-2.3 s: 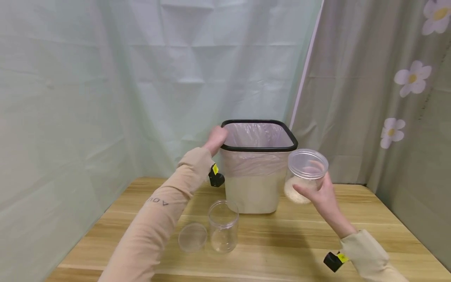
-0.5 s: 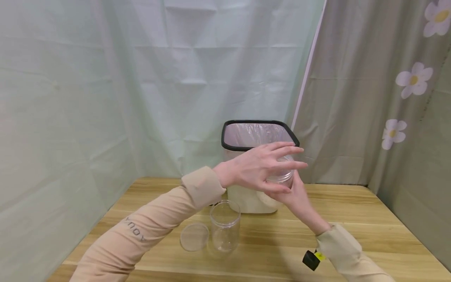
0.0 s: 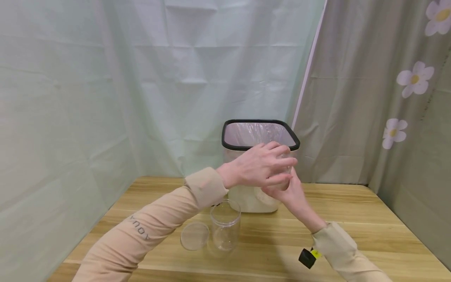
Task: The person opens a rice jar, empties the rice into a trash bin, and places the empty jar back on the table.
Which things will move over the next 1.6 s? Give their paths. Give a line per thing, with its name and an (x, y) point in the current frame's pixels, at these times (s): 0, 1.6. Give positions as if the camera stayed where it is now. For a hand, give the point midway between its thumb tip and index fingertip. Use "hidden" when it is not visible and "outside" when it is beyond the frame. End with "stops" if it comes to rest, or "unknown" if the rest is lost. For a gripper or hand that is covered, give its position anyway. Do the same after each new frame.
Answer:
left hand: (285, 172) (265, 162)
right hand: (265, 174) (254, 177)

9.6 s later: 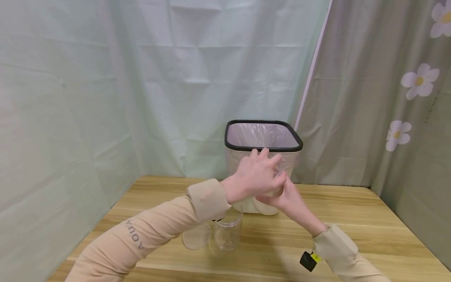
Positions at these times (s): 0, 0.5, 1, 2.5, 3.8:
clear plastic jar with rice: (268, 197) (268, 199) (271, 194) (273, 198) (283, 190)
right hand: (257, 182) (255, 182) (261, 182) (260, 184) (271, 183)

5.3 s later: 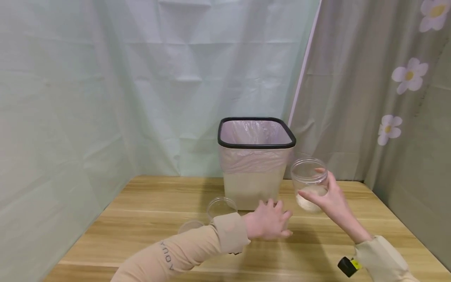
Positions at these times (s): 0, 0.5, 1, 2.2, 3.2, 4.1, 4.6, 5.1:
clear plastic jar with rice: (309, 185) (308, 186) (309, 187) (308, 186) (312, 180) (314, 175) (315, 173) (318, 168)
left hand: (283, 226) (281, 235) (271, 237) (267, 238) (283, 221) (276, 190) (263, 171) (247, 154)
right hand: (302, 181) (301, 183) (301, 184) (301, 182) (305, 175) (307, 171) (308, 168) (311, 164)

